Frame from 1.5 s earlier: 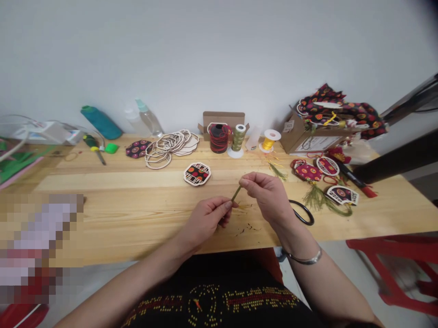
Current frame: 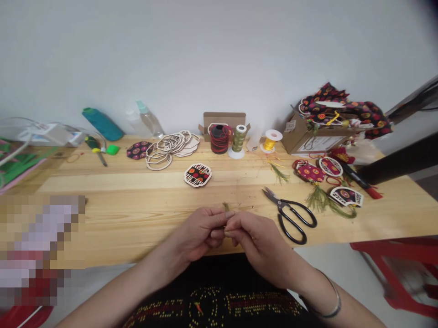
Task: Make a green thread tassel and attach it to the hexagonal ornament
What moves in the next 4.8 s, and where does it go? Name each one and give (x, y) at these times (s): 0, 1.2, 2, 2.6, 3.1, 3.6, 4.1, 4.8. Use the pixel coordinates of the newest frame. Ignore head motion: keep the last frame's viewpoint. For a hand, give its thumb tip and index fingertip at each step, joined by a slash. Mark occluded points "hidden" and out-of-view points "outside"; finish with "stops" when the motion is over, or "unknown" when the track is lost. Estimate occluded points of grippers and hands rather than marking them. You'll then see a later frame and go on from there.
green thread bundle: (227, 215) (221, 219) (223, 228) (217, 224) (215, 223) (214, 223) (217, 226) (218, 227)
black-handled scissors: (286, 210) (286, 210) (286, 210) (284, 209) (273, 227) (260, 235) (254, 230) (254, 230)
left hand: (237, 213)/(227, 226) (227, 208)/(230, 216) (231, 213)/(231, 222) (224, 210)/(227, 214) (223, 210)/(226, 213) (220, 211)/(225, 214) (225, 215)/(231, 219) (225, 216)/(232, 220)
right hand: (233, 229)/(228, 240) (249, 209)/(239, 206) (236, 203)/(232, 205) (293, 219)/(292, 206) (269, 238)/(266, 225) (259, 235)/(251, 252) (248, 235)/(243, 245) (248, 238)/(245, 245)

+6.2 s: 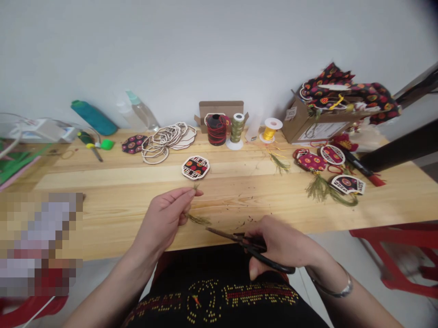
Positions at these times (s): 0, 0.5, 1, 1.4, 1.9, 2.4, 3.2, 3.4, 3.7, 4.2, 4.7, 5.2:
green thread bundle: (192, 206) (191, 206) (194, 204) (196, 205) (198, 207) (194, 202) (222, 207) (223, 207) (224, 207) (225, 209) (227, 210) (229, 210)
black-handled scissors: (248, 245) (268, 226) (293, 199) stops
left hand: (196, 191)/(200, 194) (196, 191)/(200, 194) (198, 191)/(202, 195) (200, 193)/(205, 196) (202, 195)/(206, 197) (198, 194)/(202, 192) (226, 204)/(229, 212) (227, 204)/(229, 214) (228, 203)/(230, 213) (228, 205)/(231, 215) (230, 209)/(232, 221) (231, 211)/(233, 220)
right hand: (247, 275)/(261, 257) (266, 241)/(277, 236) (300, 207)/(302, 212) (266, 210)/(263, 213) (258, 215)/(256, 220) (245, 241)/(246, 250) (235, 208)/(233, 215) (234, 203)/(232, 211) (235, 200)/(232, 210) (239, 193)/(235, 198) (229, 210)/(223, 201) (229, 203)/(233, 210)

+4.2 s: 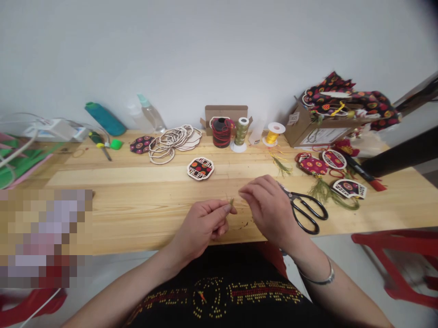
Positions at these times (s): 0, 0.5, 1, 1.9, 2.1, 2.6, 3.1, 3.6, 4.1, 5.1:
green thread bundle: (230, 208) (233, 209) (234, 209) (244, 201) (256, 189) (234, 208) (231, 212) (242, 210) (266, 181) (227, 211)
left hand: (234, 204)/(236, 214) (235, 208)/(237, 219) (236, 210)/(238, 219) (234, 207)/(239, 214) (221, 198)/(223, 186) (238, 206)/(232, 223) (233, 203)/(237, 214) (224, 189)/(222, 194) (215, 192)/(216, 197) (232, 205)/(234, 211)
right hand: (244, 193)/(240, 198) (234, 209)/(228, 200) (234, 202)/(238, 209) (259, 182)/(263, 191) (266, 168)/(271, 179) (236, 220)/(232, 228) (229, 248)/(227, 256) (265, 227)/(270, 236) (276, 168)/(282, 176) (228, 247)/(225, 252)

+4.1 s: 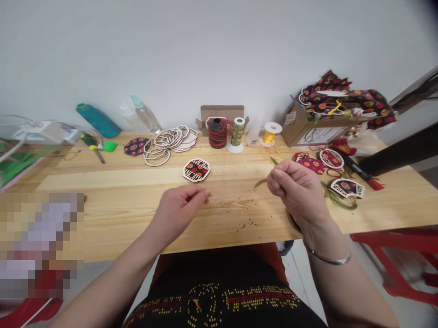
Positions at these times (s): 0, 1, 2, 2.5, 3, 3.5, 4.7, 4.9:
green thread bundle: (261, 183) (223, 214) (207, 212) (204, 221) (208, 219) (207, 218) (193, 211) (196, 214)
black-handled scissors: (294, 221) (294, 221) (294, 221) (291, 203) (272, 225) (261, 235) (253, 250) (252, 261)
left hand: (210, 194)/(212, 200) (228, 207)/(230, 213) (214, 195)/(215, 199) (213, 200)/(215, 206) (219, 203)/(222, 208) (215, 203)/(220, 207) (195, 188)/(200, 191) (204, 193)/(208, 197)
right hand: (271, 169)/(277, 177) (223, 252)/(221, 257) (234, 252)/(229, 256) (300, 210)/(298, 202) (268, 232)/(268, 229) (255, 240)/(257, 252) (248, 283)/(271, 262) (251, 289)/(270, 267)

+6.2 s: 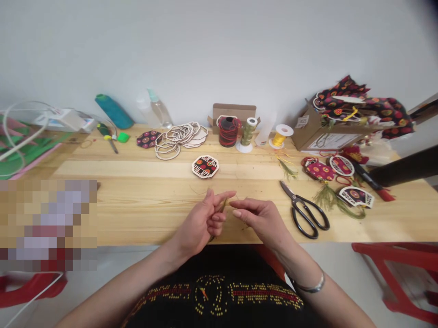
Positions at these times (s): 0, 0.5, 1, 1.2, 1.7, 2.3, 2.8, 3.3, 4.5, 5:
green thread bundle: (224, 206) (226, 210) (230, 209) (232, 209) (233, 210) (213, 211) (210, 210) (218, 206) (221, 207) (222, 206)
left hand: (211, 186)/(235, 193) (219, 191)/(237, 191) (229, 204)/(239, 201) (233, 212)/(240, 205) (238, 212)/(240, 217) (221, 199)/(221, 201) (218, 197)/(219, 199) (227, 194)/(228, 195) stops
right hand: (232, 212)/(229, 207) (225, 211)/(231, 217) (231, 205)/(235, 211) (233, 205)/(238, 212) (235, 205)/(240, 211) (238, 205)/(236, 206) (238, 204)/(237, 210) (234, 197)/(235, 203) (230, 205)/(229, 209) (231, 205)/(229, 210)

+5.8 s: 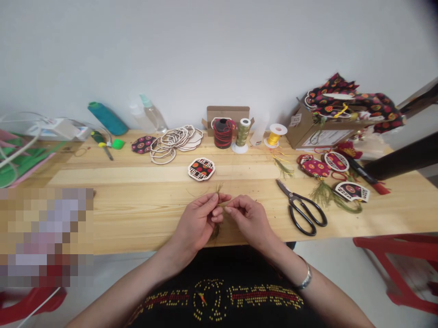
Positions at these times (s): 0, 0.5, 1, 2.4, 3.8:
green thread bundle: (218, 209) (217, 207) (216, 206) (220, 197) (221, 198)
right hand: (229, 207)/(226, 212) (229, 208)/(227, 212) (237, 199)/(236, 204) (229, 204)/(227, 209) (231, 204)/(229, 210)

